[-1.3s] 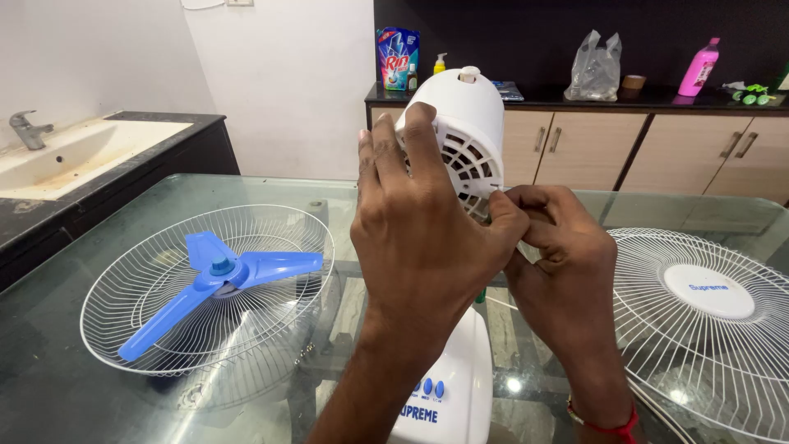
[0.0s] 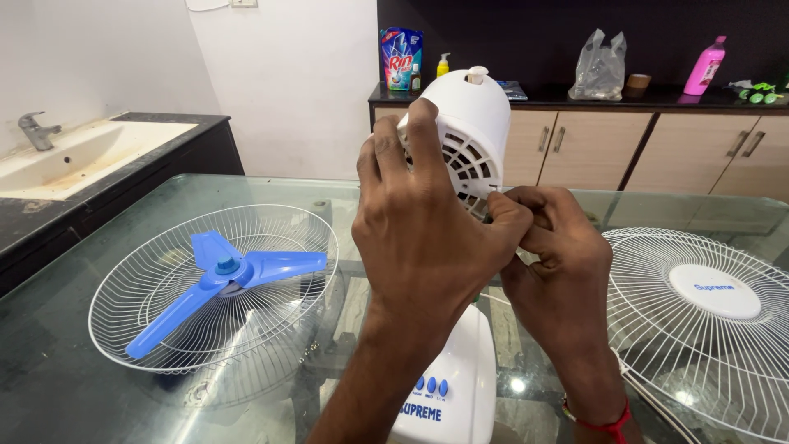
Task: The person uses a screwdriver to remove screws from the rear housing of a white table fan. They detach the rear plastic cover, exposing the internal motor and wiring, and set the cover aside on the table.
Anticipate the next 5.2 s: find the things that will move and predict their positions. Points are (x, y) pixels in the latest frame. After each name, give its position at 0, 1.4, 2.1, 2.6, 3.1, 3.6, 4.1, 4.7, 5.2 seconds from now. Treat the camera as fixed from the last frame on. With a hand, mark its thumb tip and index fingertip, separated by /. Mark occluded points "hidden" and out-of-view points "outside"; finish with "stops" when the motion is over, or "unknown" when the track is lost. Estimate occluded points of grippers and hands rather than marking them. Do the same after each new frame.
white table fan motor housing: (465, 133) (461, 136) (463, 136) (466, 130) (470, 146) (485, 154) (494, 157) (506, 161) (501, 158)
green-handled screwdriver: hidden (501, 285) (500, 286) (496, 297) (571, 253) (560, 215) (549, 200) (535, 198) (538, 199)
left hand: (489, 198)/(420, 105) (480, 202)/(414, 100) (489, 195)/(415, 101) (494, 194)/(409, 102) (466, 207)/(412, 106) (436, 212)/(363, 121) (425, 209)/(389, 166) (423, 208)/(394, 128) (425, 218)/(403, 150)
right hand: (485, 232)/(486, 205) (494, 240)/(495, 223) (494, 239)/(492, 224) (488, 246)/(492, 230) (557, 223)/(535, 224) (547, 226)/(561, 201) (558, 200)/(561, 189) (538, 200)/(538, 188) (545, 194)/(548, 189)

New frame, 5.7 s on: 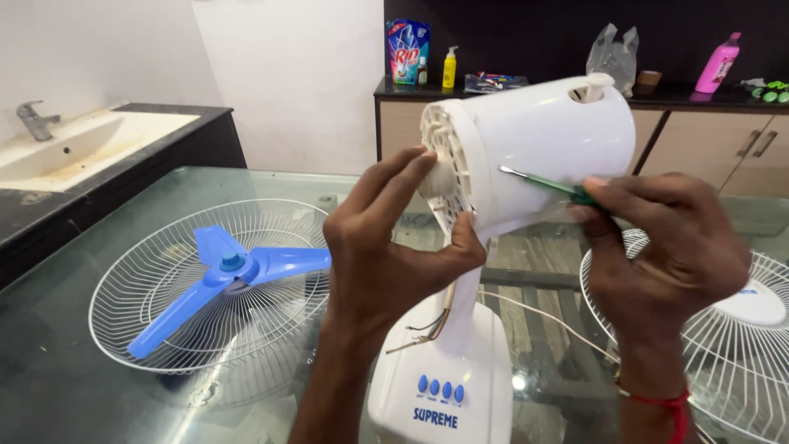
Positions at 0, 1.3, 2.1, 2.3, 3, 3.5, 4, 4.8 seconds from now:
green-handled screwdriver: (574, 192) (578, 200) (590, 191) (590, 193) (588, 192) (589, 190) (584, 167) (575, 147)
left hand: (460, 223)/(429, 154) (463, 222)/(433, 151) (475, 226)/(441, 157) stops
right hand: (578, 198)/(592, 186) (582, 203)/(584, 189) (581, 211)/(566, 198) (567, 214)/(556, 197) (543, 209)/(560, 204) (545, 199)/(562, 207) (522, 200)/(569, 187) (526, 180)/(560, 184)

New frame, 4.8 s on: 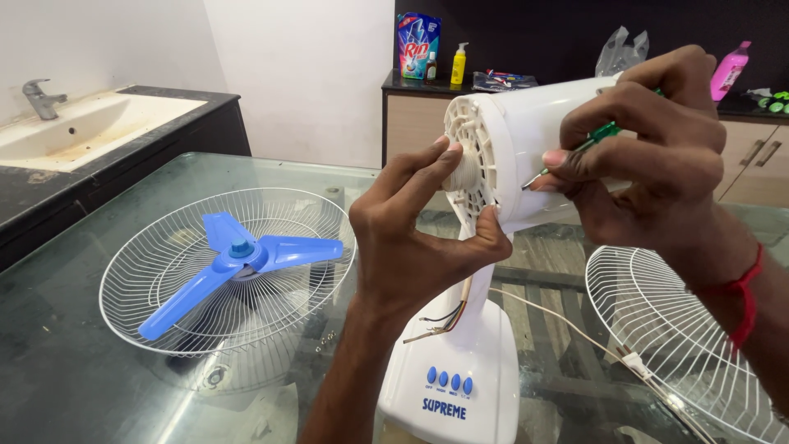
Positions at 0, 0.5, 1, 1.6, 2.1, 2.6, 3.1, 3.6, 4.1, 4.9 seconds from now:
white table fan motor housing: (540, 149) (541, 148) (560, 154) (562, 155) (566, 158) (568, 159) (557, 161) (558, 159) (554, 162) (514, 166)
green-handled screwdriver: (592, 141) (588, 148) (594, 183) (589, 191) (580, 227) (584, 215) (567, 215) (582, 223) (624, 217) (609, 218)
left hand: (488, 214)/(455, 144) (485, 215)/(454, 149) (486, 223)/(463, 147) (500, 240)/(452, 121) (492, 231)/(464, 140) (507, 246)/(466, 139) (500, 239)/(459, 133) (518, 229)/(457, 136) (530, 238)/(444, 133) (553, 248)/(419, 129)
right hand: (540, 173)/(574, 177) (529, 192)/(560, 168) (540, 219)/(552, 197) (547, 212)/(558, 201) (549, 232)/(549, 227) (555, 222)/(566, 218) (563, 215)/(570, 223) (593, 229)/(591, 235) (622, 219)/(633, 212) (582, 221)/(600, 190)

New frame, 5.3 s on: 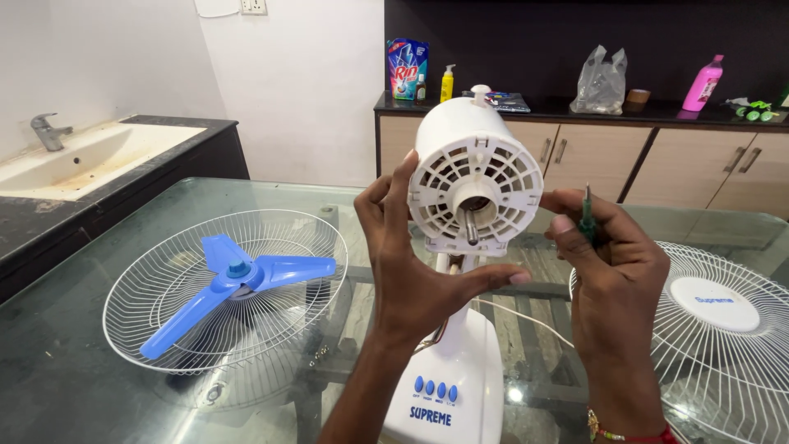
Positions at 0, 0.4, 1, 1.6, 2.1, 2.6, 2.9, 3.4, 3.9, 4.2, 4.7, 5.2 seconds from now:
green-handled screwdriver: (588, 222) (577, 213) (577, 216) (533, 217) (532, 222) (589, 178) (592, 164) (591, 152) (576, 181) (590, 138) (589, 128) (575, 142)
left hand: (522, 279)/(410, 159) (443, 230)/(392, 156) (452, 158)/(473, 123) (460, 159)/(474, 131) (466, 158)/(479, 130) (464, 163)/(487, 129) (468, 160)/(486, 129) (470, 159)/(488, 130) (471, 158)/(487, 128) (475, 161)/(489, 133) (476, 151)/(486, 142) (478, 160)/(460, 128)
right hand: (556, 219)/(561, 194) (551, 221)/(584, 208) (571, 221)/(589, 215) (513, 222)/(541, 211) (509, 218)/(541, 220) (571, 167)/(590, 165) (575, 166)/(594, 153) (577, 159)/(593, 145) (542, 179)/(569, 165) (577, 142)/(592, 131) (582, 141)/(590, 122) (570, 151)/(580, 136)

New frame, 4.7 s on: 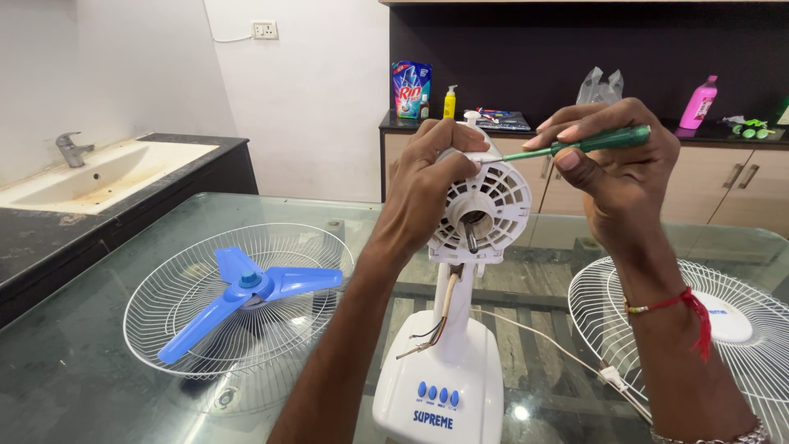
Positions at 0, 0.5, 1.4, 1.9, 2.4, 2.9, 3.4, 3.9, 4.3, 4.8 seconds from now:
white table fan motor housing: (473, 190) (464, 182) (464, 176) (460, 178) (461, 176) (460, 173) (463, 176) (468, 176) (473, 183) (491, 189)
green-handled screwdriver: (567, 147) (556, 159) (557, 159) (555, 157) (557, 162) (555, 153) (558, 167) (562, 137) (541, 130) (522, 134)
left hand: (468, 166)/(479, 158) (471, 174)/(455, 146) (470, 195)/(463, 167) (473, 195)/(461, 168) (500, 194)/(465, 158) (496, 193)/(463, 167) (500, 195)/(464, 164) (491, 197)/(459, 160) (473, 204)/(451, 167) (473, 208)/(449, 165)
right hand: (560, 157)/(568, 141) (552, 166)/(561, 154) (553, 170)/(564, 157) (550, 167)/(561, 156) (542, 175)/(558, 165) (550, 166)/(557, 153) (552, 174)/(563, 166) (575, 123)/(585, 105) (544, 122)/(567, 97) (517, 144)/(527, 126)

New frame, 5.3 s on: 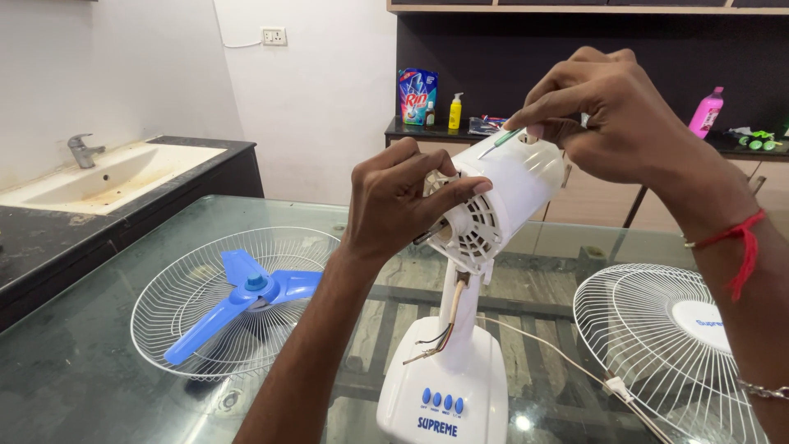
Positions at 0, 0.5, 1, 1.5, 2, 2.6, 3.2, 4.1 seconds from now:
green-handled screwdriver: (523, 125) (510, 122) (495, 117) (499, 121) (505, 124) (506, 125) (506, 123) (513, 127)
left hand: (479, 190)/(454, 176) (483, 207)/(457, 172) (482, 206)/(454, 172) (481, 204)/(456, 168) (483, 205)/(459, 175) (484, 204)/(460, 176) (484, 205)/(459, 177) (463, 194)/(446, 170)
right hand: (534, 128)/(514, 124) (521, 136)/(502, 134) (481, 151)/(487, 134) (471, 154)/(491, 144) (477, 157)/(496, 147) (478, 156)/(495, 146) (475, 162)/(493, 149) (480, 164)/(489, 154)

